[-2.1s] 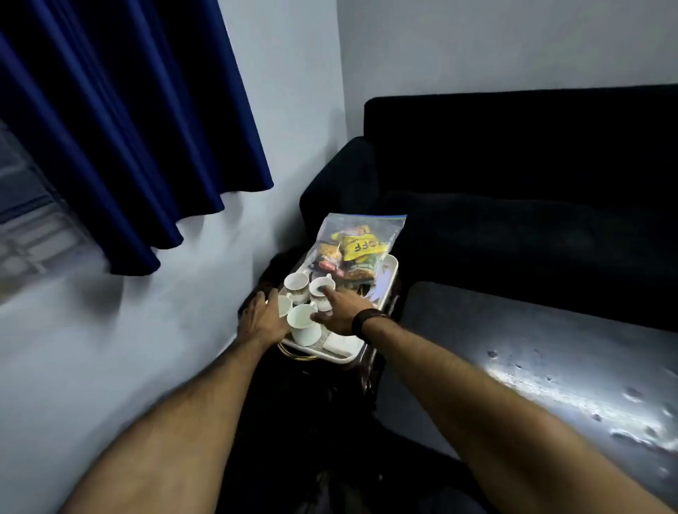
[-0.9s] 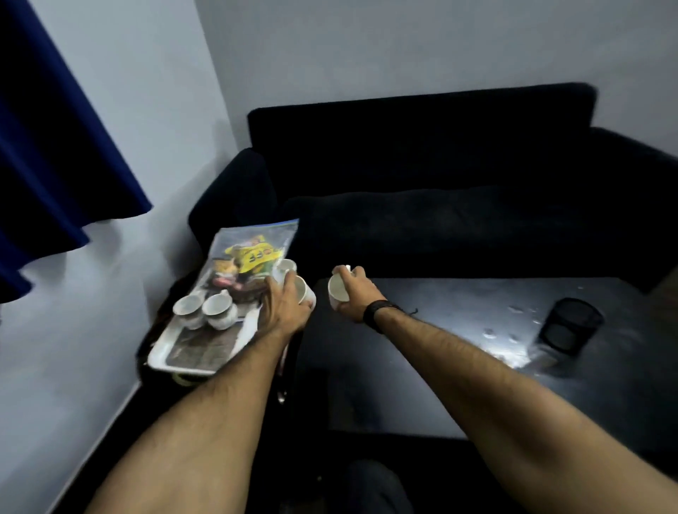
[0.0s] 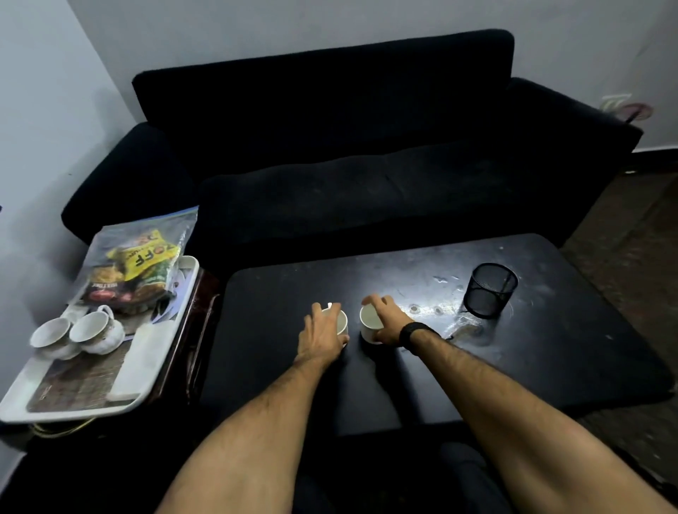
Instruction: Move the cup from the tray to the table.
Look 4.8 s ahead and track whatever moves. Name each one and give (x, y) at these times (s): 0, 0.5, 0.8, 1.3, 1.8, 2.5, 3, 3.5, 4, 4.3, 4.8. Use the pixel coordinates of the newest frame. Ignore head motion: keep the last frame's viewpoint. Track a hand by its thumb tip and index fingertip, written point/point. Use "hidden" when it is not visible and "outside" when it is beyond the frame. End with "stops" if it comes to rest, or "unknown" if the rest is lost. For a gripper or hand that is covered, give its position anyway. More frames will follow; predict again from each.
rounded white teacup: (55, 338) (55, 338) (55, 338) (55, 338) (57, 331) (82, 297) (266, 255) (334, 280) (334, 287) (326, 291) (326, 291)
rounded white teacup: (96, 332) (96, 332) (96, 332) (96, 332) (89, 331) (115, 287) (323, 235) (356, 274) (356, 285) (362, 285) (362, 285)
left hand: (346, 337)/(338, 308) (344, 341)/(335, 304) (333, 324)/(309, 289) (159, 335)/(128, 307) (73, 339)/(49, 317) (91, 308)/(79, 277) (269, 261)/(261, 245) (337, 287)/(332, 273) (337, 293)/(332, 277) (345, 288)/(321, 262) (242, 295)/(212, 272)
right hand: (371, 333)/(367, 306) (370, 337)/(361, 307) (358, 314)/(353, 276) (188, 334)/(188, 295) (78, 352)/(81, 312) (107, 309)/(103, 276) (312, 243)/(317, 222) (351, 284)/(350, 264) (354, 292)/(350, 276) (342, 284)/(350, 257) (256, 288)/(264, 257)

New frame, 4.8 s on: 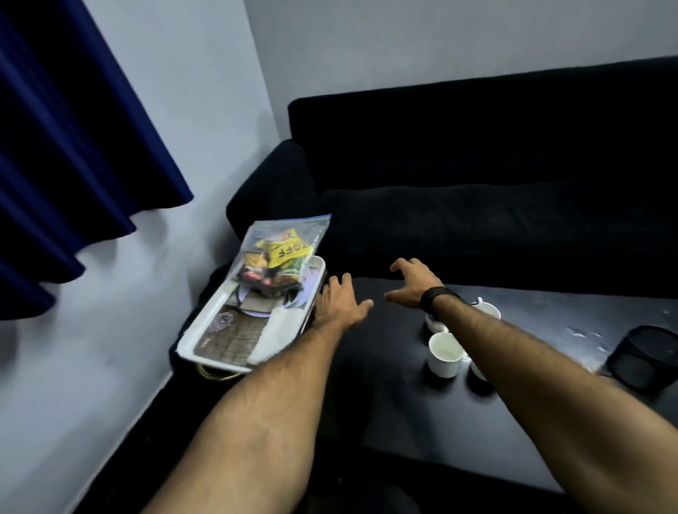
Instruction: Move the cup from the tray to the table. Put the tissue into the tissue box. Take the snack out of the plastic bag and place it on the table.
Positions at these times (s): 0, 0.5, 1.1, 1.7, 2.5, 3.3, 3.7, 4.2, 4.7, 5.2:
folded white tissues: (276, 335) (277, 333) (280, 306) (356, 289) outside (669, 338) (662, 344) stops
left hand: (371, 300)/(345, 275) (269, 350)/(251, 348) (273, 324)/(274, 322) (349, 290)/(343, 294) (564, 352)/(550, 335) (591, 409)/(580, 369) (587, 415)/(575, 377) (475, 345)/(463, 304) (311, 333)/(293, 304) (289, 324)/(268, 307)
right hand: (384, 297)/(393, 270) (283, 348)/(290, 325) (272, 308)/(287, 330) (370, 299)/(373, 292) outside outside (664, 323)/outside (490, 293)/(501, 257) (329, 306)/(338, 282) (292, 285)/(310, 270)

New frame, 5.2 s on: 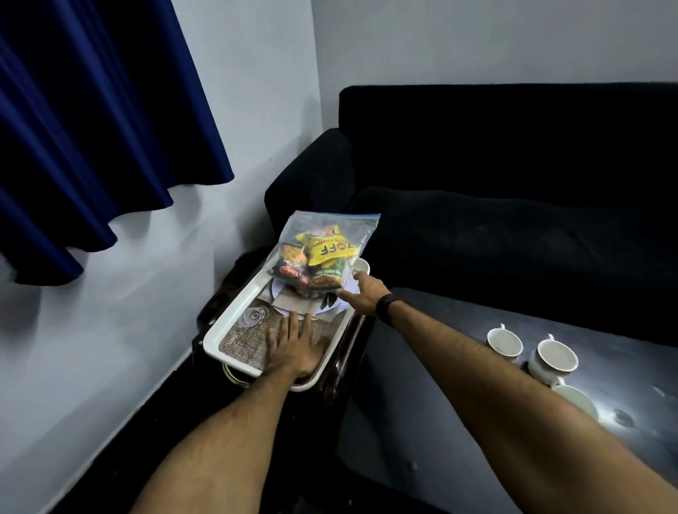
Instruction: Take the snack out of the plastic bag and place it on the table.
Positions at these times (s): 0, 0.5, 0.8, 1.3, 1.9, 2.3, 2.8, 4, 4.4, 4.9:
clear zip plastic bag: (321, 250) (323, 248) (318, 251) (375, 229) (404, 327) (397, 346) (423, 359) (428, 372) (430, 374) (422, 376)
yellow snack packet: (328, 246) (329, 246) (323, 247) (364, 220) (400, 321) (385, 353) (418, 364) (413, 381) (415, 382) (409, 378)
green and silver snack packet: (328, 273) (325, 270) (314, 276) (384, 244) (413, 306) (436, 354) (469, 424) (475, 441) (477, 447) (464, 446)
orange and red snack packet: (290, 262) (292, 262) (286, 262) (355, 264) (435, 341) (431, 353) hidden hidden hidden hidden
left hand: (328, 332)/(306, 308) (326, 335)/(307, 308) (327, 334)/(307, 309) (322, 289)/(317, 300) (436, 259)/(424, 301) (415, 313)/(397, 319) (451, 326)/(455, 332) (443, 342)/(444, 356) (435, 346)/(436, 369) (416, 354)/(401, 374)
right hand: (338, 290)/(358, 275) (321, 267)/(349, 267) (332, 261)/(330, 269) (390, 221)/(397, 230) (422, 374)/(430, 374) (432, 430)/(422, 411) (466, 322)/(460, 317) (458, 348)/(456, 356) (453, 352)/(456, 359) (449, 355)/(451, 355)

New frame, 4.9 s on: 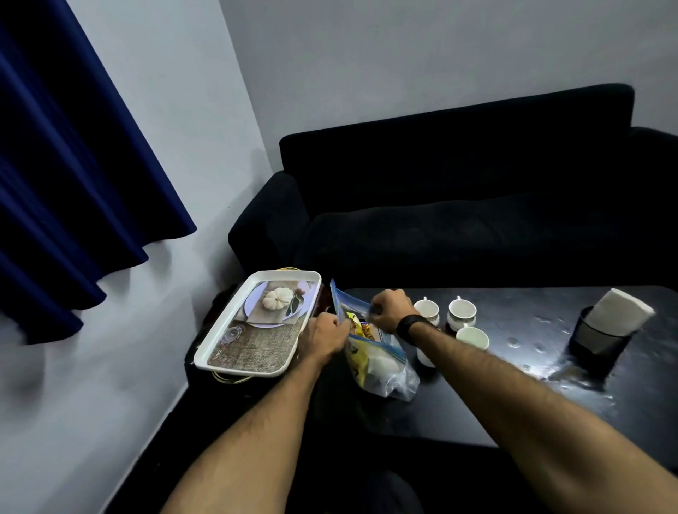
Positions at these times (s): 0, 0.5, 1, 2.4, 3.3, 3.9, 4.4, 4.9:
clear zip plastic bag: (373, 350) (358, 323) (358, 327) (384, 342) (392, 348) (374, 297) (354, 302) (291, 312)
yellow snack packet: (358, 350) (356, 338) (343, 354) (358, 355) (359, 347) (364, 292) (378, 290) (400, 283)
green and silver snack packet: (386, 373) (377, 363) hidden hidden (361, 377) (363, 326) (378, 328) (387, 321)
orange and red snack packet: hidden hidden (367, 353) hidden hidden hidden (410, 276) (428, 285)
left hand: (346, 321)/(339, 338) (302, 290)/(294, 299) (334, 320)/(322, 313) (348, 353)/(343, 348) (346, 346)/(360, 351) (305, 306)/(310, 312) (292, 292)/(292, 305) (224, 304)/(232, 316)
right hand: (370, 317)/(372, 318) (403, 272)/(404, 271) (399, 311)/(401, 283) unknown

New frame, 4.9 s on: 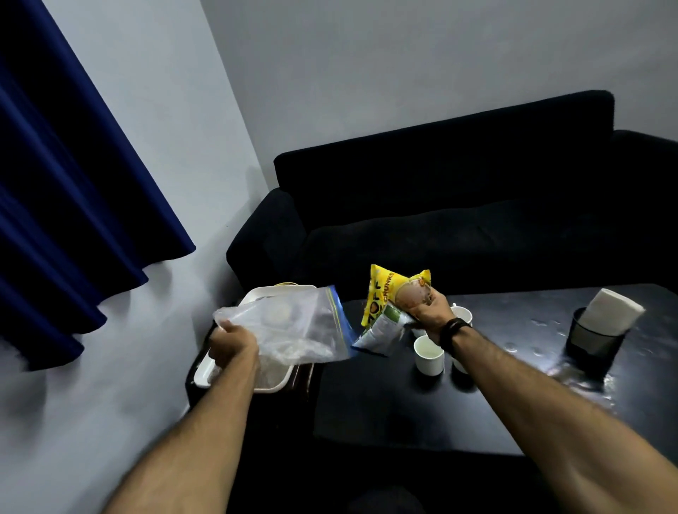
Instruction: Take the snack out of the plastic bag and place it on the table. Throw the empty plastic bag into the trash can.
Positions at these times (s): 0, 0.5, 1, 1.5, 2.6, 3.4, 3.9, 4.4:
clear zip plastic bag: (288, 326) (283, 331) (293, 330) (298, 318) (406, 284) outside outside outside
yellow snack packet: (394, 294) (365, 340) (376, 341) stops
green and silver snack packet: (382, 332) (379, 393) stops
orange and red snack packet: (422, 294) (412, 314) (404, 332) stops
left hand: (222, 322)/(231, 334) (251, 347)/(255, 358) (284, 352)/(289, 365) (301, 348)/(302, 340) (424, 288)/(406, 278) (653, 370)/(610, 327) outside outside
right hand: (396, 306)/(401, 293) (373, 356)/(375, 330) (342, 386)/(347, 346) (352, 362)/(368, 331) (421, 287)/(420, 279) outside outside outside

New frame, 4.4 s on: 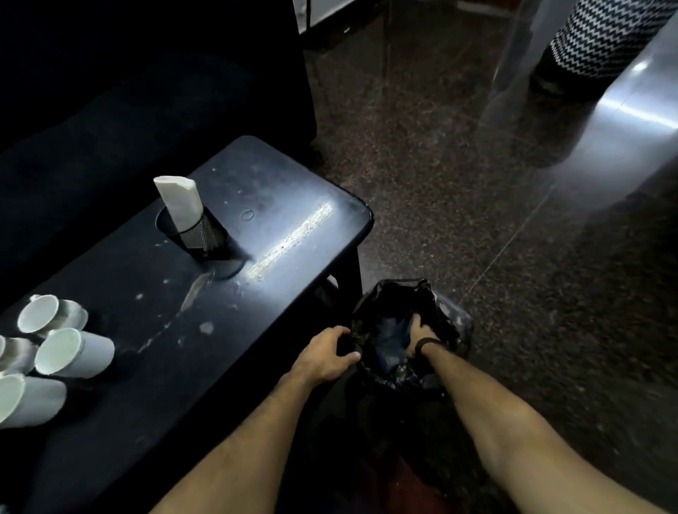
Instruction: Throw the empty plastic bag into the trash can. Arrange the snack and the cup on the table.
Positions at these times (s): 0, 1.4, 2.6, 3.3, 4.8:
left hand: (358, 354)/(346, 331) outside outside outside outside
right hand: (408, 349)/(421, 312) outside outside outside outside

